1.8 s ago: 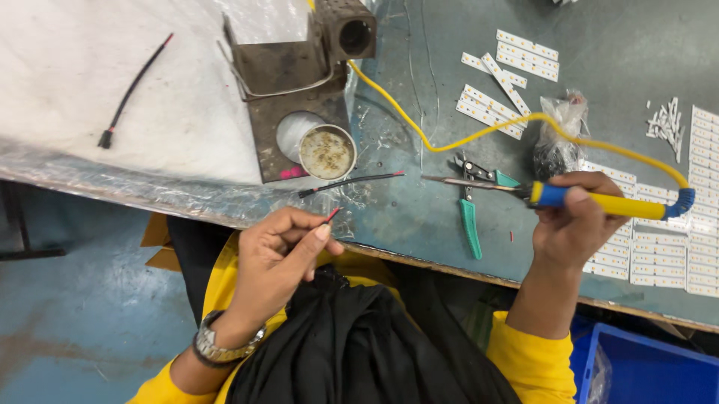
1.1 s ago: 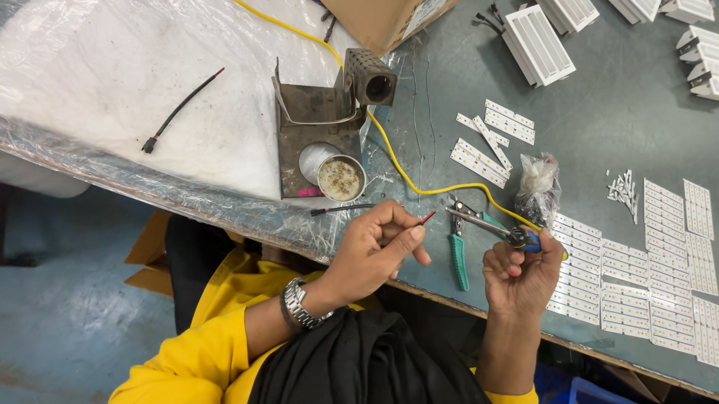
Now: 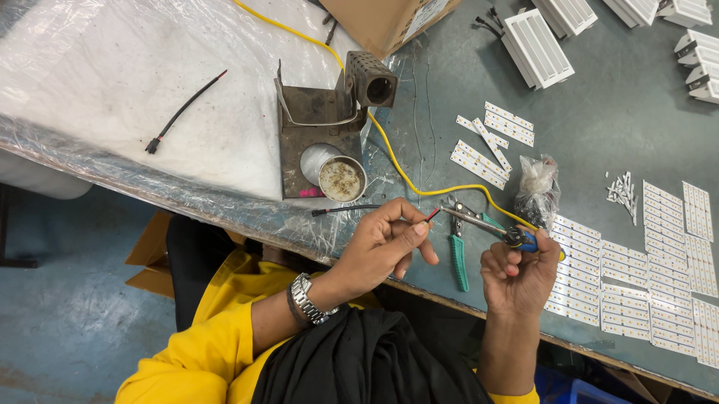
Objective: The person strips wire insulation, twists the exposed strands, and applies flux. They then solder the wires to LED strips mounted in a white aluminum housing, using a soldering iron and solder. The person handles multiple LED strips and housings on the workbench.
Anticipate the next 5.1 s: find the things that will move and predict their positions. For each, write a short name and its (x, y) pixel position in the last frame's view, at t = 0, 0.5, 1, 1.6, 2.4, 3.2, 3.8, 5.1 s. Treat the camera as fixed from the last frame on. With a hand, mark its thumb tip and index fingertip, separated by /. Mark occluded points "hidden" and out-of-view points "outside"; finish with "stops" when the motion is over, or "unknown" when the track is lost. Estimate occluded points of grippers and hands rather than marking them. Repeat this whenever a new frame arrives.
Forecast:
yellow and blue soldering iron: (521, 239) (524, 239) (523, 238) (519, 239) (522, 239) (522, 238) (510, 190) (399, 131)
short black connector cable with red tip: (426, 221) (427, 220) (425, 220) (422, 221) (421, 223) (422, 221) (337, 237) (425, 279)
left hand: (422, 225)/(425, 233) (423, 225)/(426, 232) (418, 224)/(427, 233) (411, 222)/(423, 234) (411, 224)/(423, 236) (413, 221)/(425, 234) (326, 245)/(333, 246) (315, 233)/(310, 215)
right hand: (543, 232)/(526, 239) (547, 232)/(530, 239) (547, 230)/(530, 241) (539, 231)/(522, 237) (542, 231)/(526, 240) (542, 230)/(525, 237) (521, 189)/(526, 174) (426, 286)/(424, 286)

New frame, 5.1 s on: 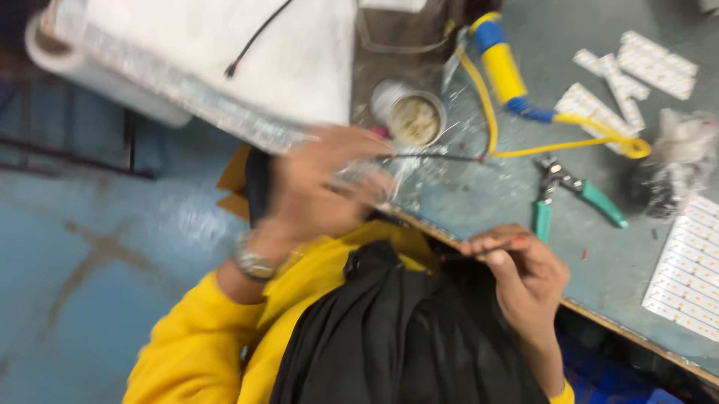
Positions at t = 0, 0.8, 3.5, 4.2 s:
short black connector cable with red tip: (494, 246) (619, 243) outside (594, 192)
left hand: (379, 178)/(376, 158) (217, 111)/(218, 112) unknown
right hand: (493, 253)/(492, 254) (595, 253)/(590, 245) outside (569, 189)/(605, 170)

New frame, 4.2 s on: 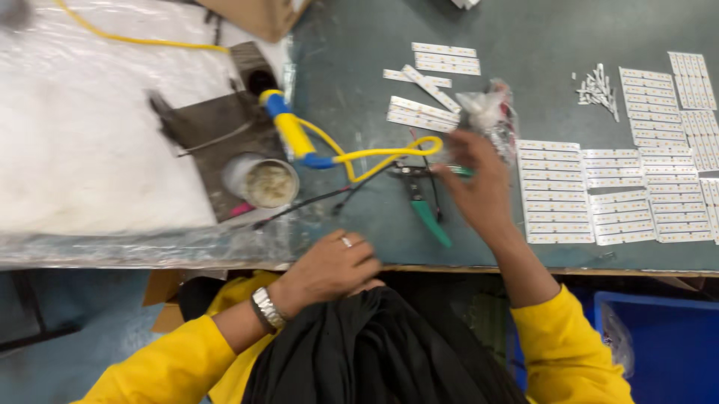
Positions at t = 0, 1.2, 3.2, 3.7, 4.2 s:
left hand: (373, 278)/(369, 263) (336, 258)/(377, 242) unknown
right hand: (444, 171)/(460, 146) (458, 226)/(480, 202) (671, 162)/(695, 137) (679, 181)/(707, 158) (684, 174)/(708, 154)

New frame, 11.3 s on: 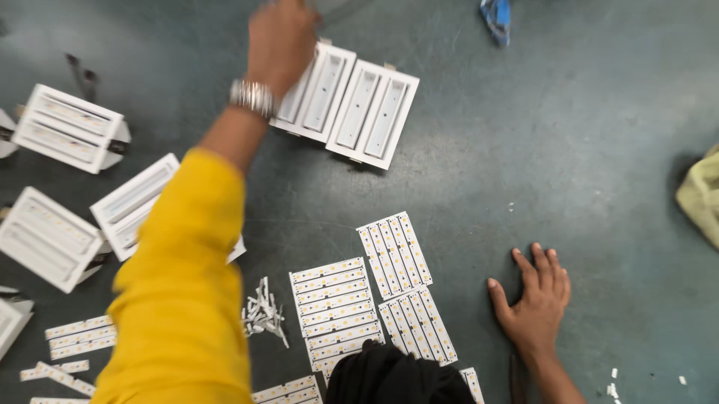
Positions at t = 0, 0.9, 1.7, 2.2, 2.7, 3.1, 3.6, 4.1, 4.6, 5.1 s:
white two-slot light housing: (312, 90) (312, 90) (352, 70) (350, 91) (314, 155) (323, 148) (338, 129) (328, 131) (253, 165) (240, 168)
white two-slot light housing: (373, 113) (373, 113) (415, 90) (405, 83) (346, 114) (354, 108) (352, 91) (325, 72) (275, 136) (267, 139)
left hand: (320, 23)/(320, 22) outside outside outside outside outside outside outside outside outside
right hand: (492, 281)/(519, 253) (484, 190)/(517, 159) (365, 58)/(427, 20) (364, 93)/(392, 38) (337, 157)/(324, 98) (350, 115)/(360, 90) (362, 92)/(362, 64) (372, 99)/(362, 72) (283, 126)/(279, 103) (257, 140)/(259, 117)

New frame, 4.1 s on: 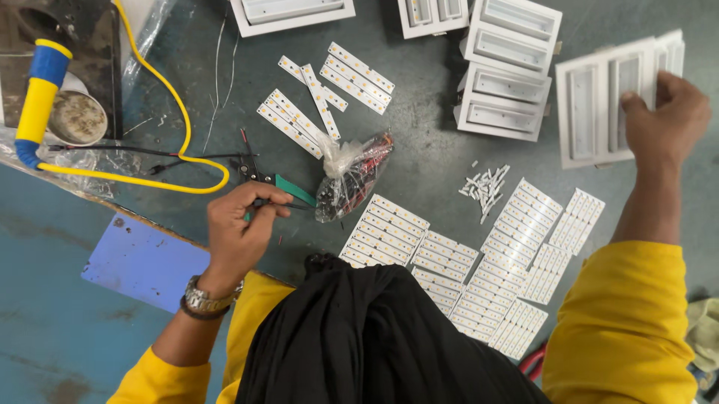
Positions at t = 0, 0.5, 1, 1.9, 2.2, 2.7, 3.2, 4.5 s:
short black connector cable with red tip: (286, 204) (262, 227) (249, 247) (163, 189) (200, 172) (191, 147) (181, 123) hidden
white two-slot light housing: (607, 103) (516, 62) (507, 54) (495, 104) hidden hidden hidden hidden
white two-slot light housing: (665, 67) (568, 64) (566, 61) (547, 123) hidden hidden hidden hidden
left hand: (268, 201)/(281, 197) (241, 224)/(253, 221) (225, 242)/(237, 241) (121, 189)/(132, 188) (179, 182)/(185, 180) (179, 153)/(191, 123) (185, 185)/(184, 160) outside
right hand: (631, 107)/(649, 84) (554, 55)/(577, 37) (529, 44)/(557, 32) (489, 298)/(499, 271) (392, 357)/(393, 324) (324, 334)/(324, 313) (334, 283)/(343, 270) (406, 274)/(431, 233)

